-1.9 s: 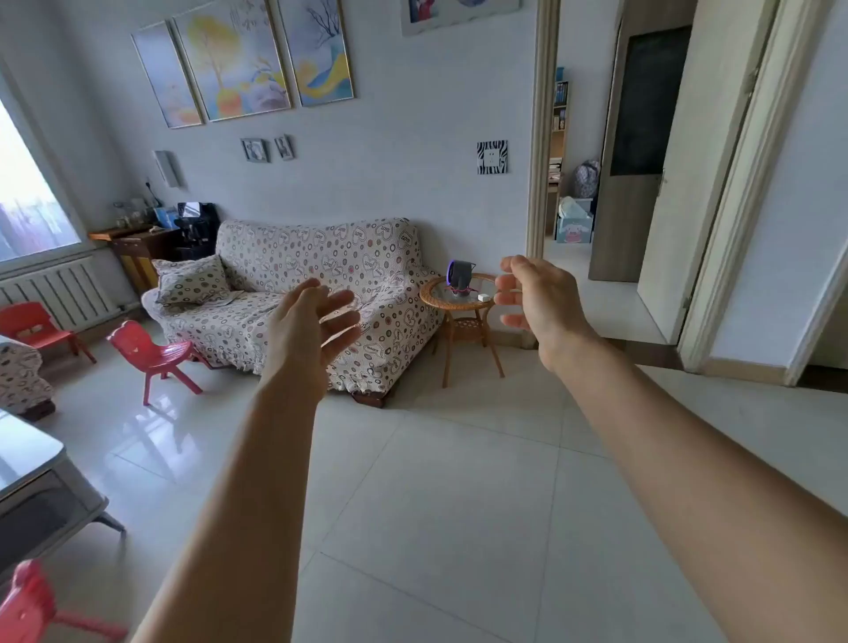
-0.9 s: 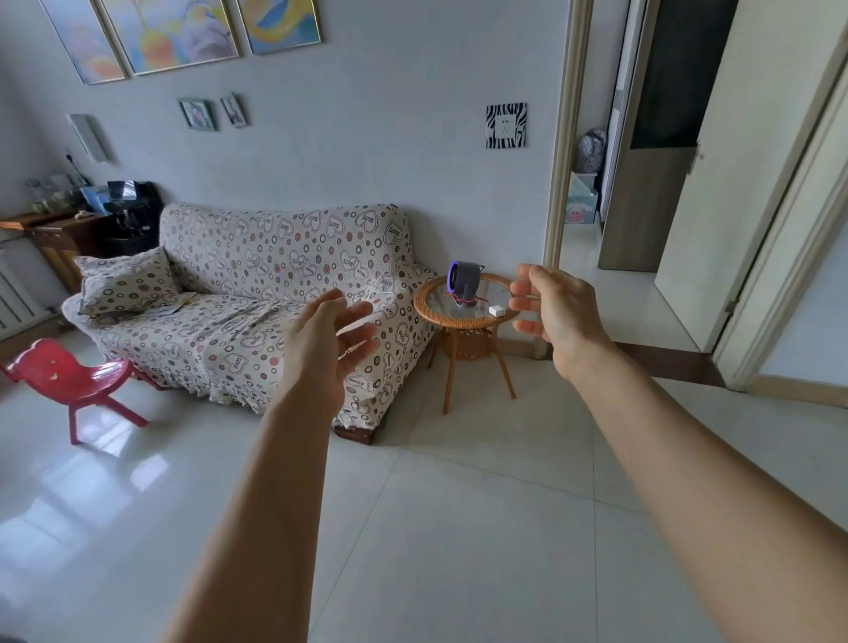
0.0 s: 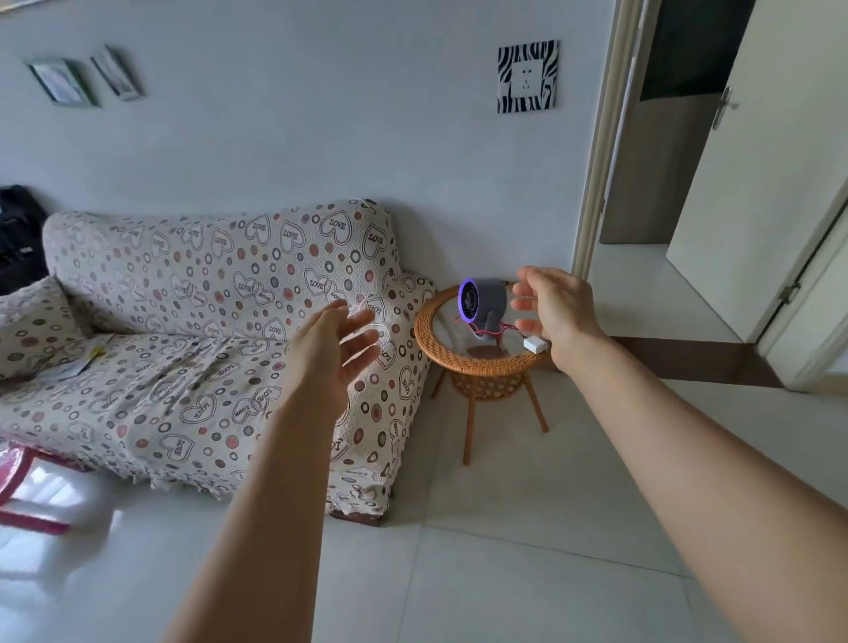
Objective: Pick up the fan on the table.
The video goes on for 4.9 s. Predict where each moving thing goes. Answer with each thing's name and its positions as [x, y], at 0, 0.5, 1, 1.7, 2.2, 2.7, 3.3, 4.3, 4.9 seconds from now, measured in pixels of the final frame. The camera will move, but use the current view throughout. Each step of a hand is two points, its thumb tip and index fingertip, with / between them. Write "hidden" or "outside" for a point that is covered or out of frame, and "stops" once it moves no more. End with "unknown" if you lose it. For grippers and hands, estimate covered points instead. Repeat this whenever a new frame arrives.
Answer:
gray desk fan with purple rim: [482, 305] [482, 305] [482, 305] [482, 305] [486, 304] [487, 303] [501, 294] [507, 259] [516, 203]
white plug adapter with red cord: [535, 343] [535, 343] [535, 343] [535, 343] [535, 343] [535, 343] [534, 339] hidden [521, 273]
left hand: [347, 311]/[353, 302] [377, 279]/[383, 275] [414, 277]/[418, 279] [442, 311]/[444, 305] [459, 315]/[460, 306] [467, 314]/[469, 309] [475, 310]/[481, 305] [476, 285]/[483, 276] [480, 238]/[491, 226]
right hand: [527, 269]/[517, 276] [493, 279]/[490, 279] [487, 286]/[484, 286] [476, 326]/[493, 325] [487, 328]/[503, 330] [489, 319]/[498, 323] [503, 310]/[509, 317] [508, 292]/[508, 285] [521, 243]/[524, 243]

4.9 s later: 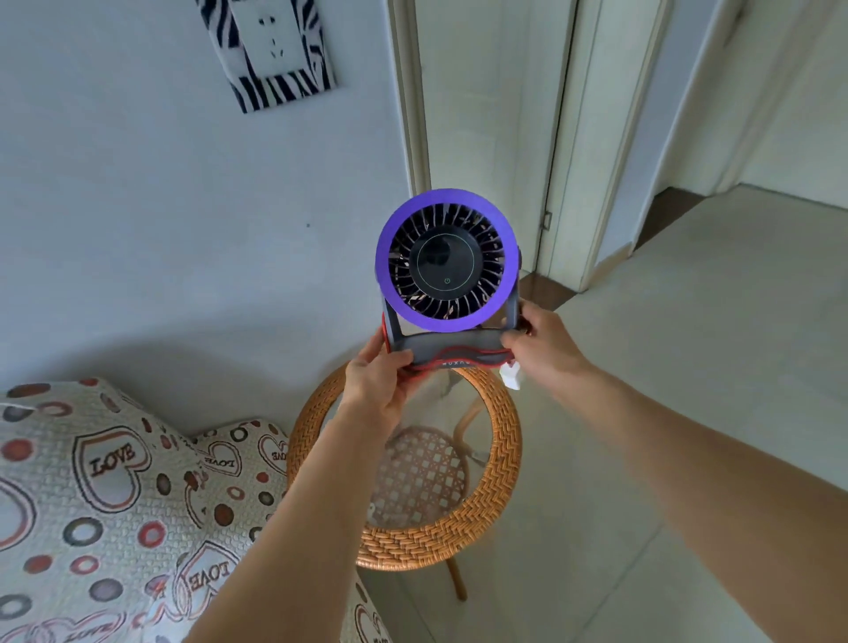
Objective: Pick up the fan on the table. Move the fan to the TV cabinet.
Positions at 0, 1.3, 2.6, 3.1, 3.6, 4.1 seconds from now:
gray desk fan with purple rim: [448, 270] outside hidden hidden hidden hidden
white plug adapter with red cord: [510, 375] outside hidden hidden hidden hidden
left hand: [414, 362]/[405, 325] outside unknown
right hand: [509, 337]/[503, 331] outside unknown

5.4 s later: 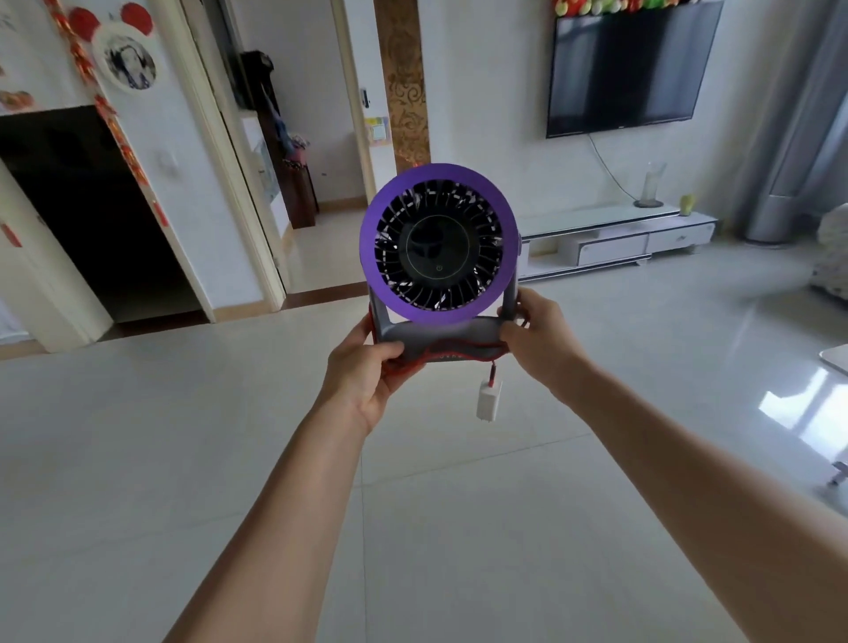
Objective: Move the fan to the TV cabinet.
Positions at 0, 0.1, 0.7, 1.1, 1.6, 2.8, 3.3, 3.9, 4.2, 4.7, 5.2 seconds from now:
gray desk fan with purple rim: [440, 256] [448, 238] [477, 172] [476, 157] [481, 141] [472, 132] [476, 137] [478, 152] [471, 167] [468, 188] [477, 199]
white plug adapter with red cord: [488, 402] [493, 379] [504, 271] [499, 239] [499, 213] [485, 179] [486, 181] [490, 189] hidden hidden hidden
left hand: [403, 353]/[389, 309] [414, 324]/[403, 289] [457, 227]/[445, 212] [461, 199]/[455, 187] [468, 175]/[465, 165] [464, 156]/[462, 152] [470, 158]/[466, 153] [476, 170]/[469, 167] [470, 182]/[464, 179] [469, 201]/[462, 199] [478, 212]/[471, 210]
right hand: [510, 327]/[503, 321] [510, 303]/[501, 297] [515, 209]/[509, 207] [506, 187]/[503, 185] [503, 167]/[500, 165] [489, 147]/[487, 148] [491, 149]/[489, 150] [492, 162]/[491, 160] [484, 176]/[481, 177] [481, 196]/[477, 199] [489, 207]/[483, 208]

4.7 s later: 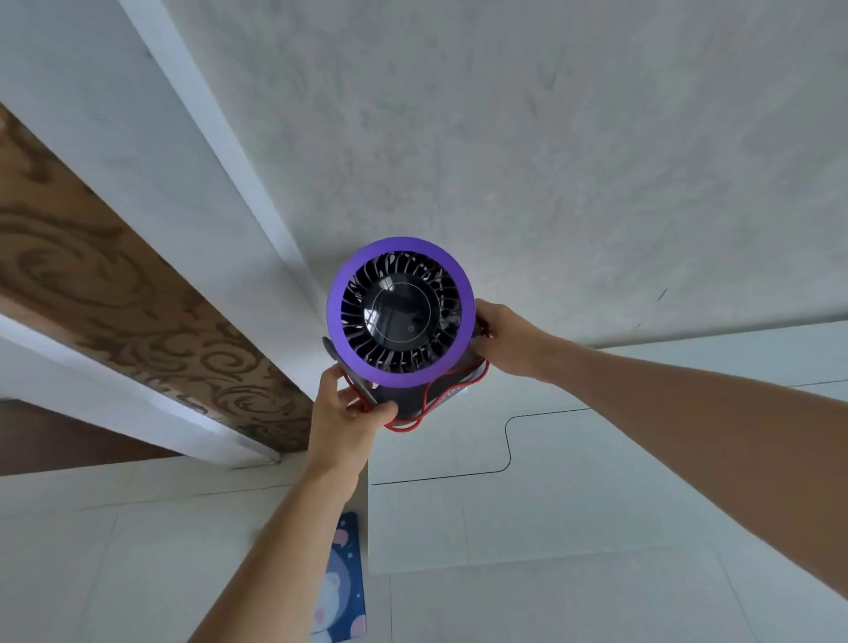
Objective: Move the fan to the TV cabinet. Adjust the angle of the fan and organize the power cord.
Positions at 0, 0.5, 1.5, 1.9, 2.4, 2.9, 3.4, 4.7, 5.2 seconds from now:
gray desk fan with purple rim: [401, 322] [452, 381] [529, 446] [554, 452] [558, 457] [556, 457] [558, 452] [606, 400] [608, 411]
left hand: [398, 409]/[367, 372] [451, 462]/[419, 424] [527, 502]/[497, 474] [541, 504]/[512, 481] [546, 515]/[517, 485] [551, 535]/[497, 447] [575, 524]/[538, 416] [624, 459]/[579, 371] [613, 468]/[589, 373]
right hand: [484, 344]/[464, 332] [521, 391]/[493, 379] [572, 438]/[561, 437] [595, 437]/[591, 446] [595, 463]/[590, 436] [557, 529]/[557, 515] [536, 517]/[522, 508] [576, 459]/[557, 456] [565, 459]/[552, 448]

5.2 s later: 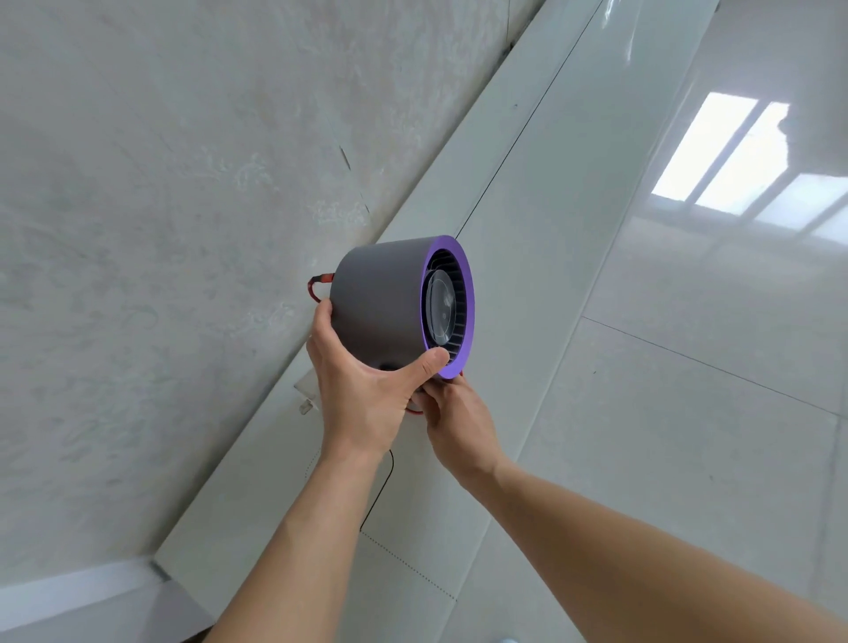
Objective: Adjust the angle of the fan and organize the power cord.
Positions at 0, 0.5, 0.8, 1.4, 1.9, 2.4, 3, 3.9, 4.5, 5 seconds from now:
white plug adapter with red cord: [307, 388] [307, 388] [307, 388] [307, 388] [307, 388] [307, 388] [307, 388] [248, 306] [308, 188] [416, 133]
left hand: [450, 358]/[342, 291] [425, 348]/[349, 297] [423, 347]/[353, 296] [424, 349]/[349, 293] [426, 347]/[352, 289] [339, 445]/[343, 433] [330, 408]/[273, 383] [291, 335]/[272, 296] [296, 237]/[270, 181] [343, 239]/[360, 258]
right hand: [423, 390]/[407, 392] [424, 389]/[415, 392] [424, 389]/[414, 387] [425, 389]/[416, 395] [448, 421]/[414, 377] [429, 435]/[443, 463] [386, 432]/[384, 443] [282, 280]/[261, 281] [330, 217]/[341, 204] [414, 160]/[420, 149]

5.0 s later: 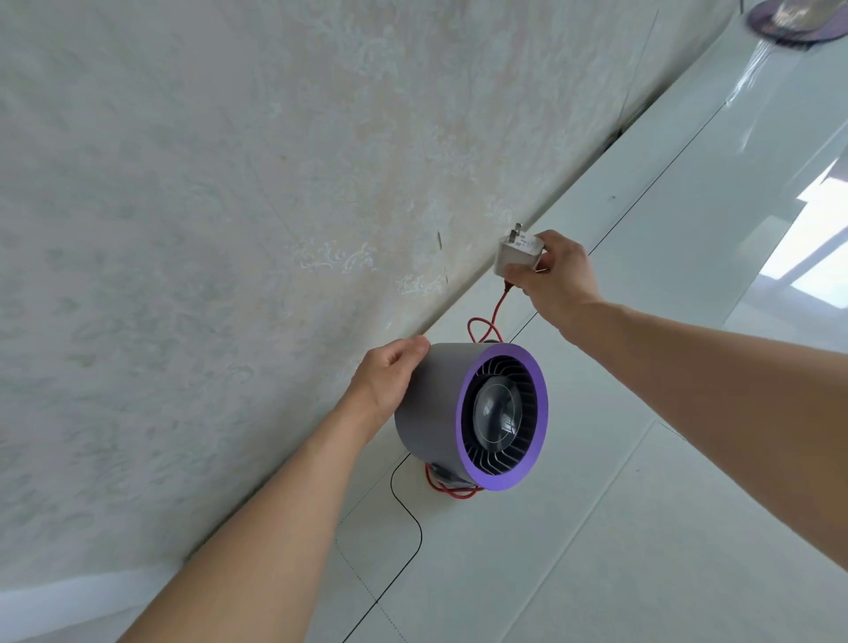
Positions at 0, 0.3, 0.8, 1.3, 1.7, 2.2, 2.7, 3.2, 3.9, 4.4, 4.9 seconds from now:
white plug adapter with red cord: [518, 256] [531, 245] [533, 245] [524, 286] [504, 321] [492, 321] [474, 326] [450, 285] [443, 275] [361, 329] [311, 387]
left hand: [426, 332]/[435, 344] [441, 312]/[447, 315] [459, 329]/[484, 307] [485, 314]/[487, 313] [482, 308]/[481, 305] [481, 311]/[470, 313] [481, 306]/[472, 309] [441, 269]/[446, 267] [401, 317]/[417, 322] [385, 420]/[397, 413] [394, 455]/[406, 440]
right hand: [508, 269]/[516, 257] [520, 255]/[525, 252] [530, 245]/[532, 250] [525, 291]/[527, 290] [507, 323]/[505, 328] [499, 327]/[496, 327] [487, 315]/[490, 318] [505, 308]/[488, 304] [441, 266]/[439, 271] [362, 326]/[354, 315] [300, 383]/[304, 381]

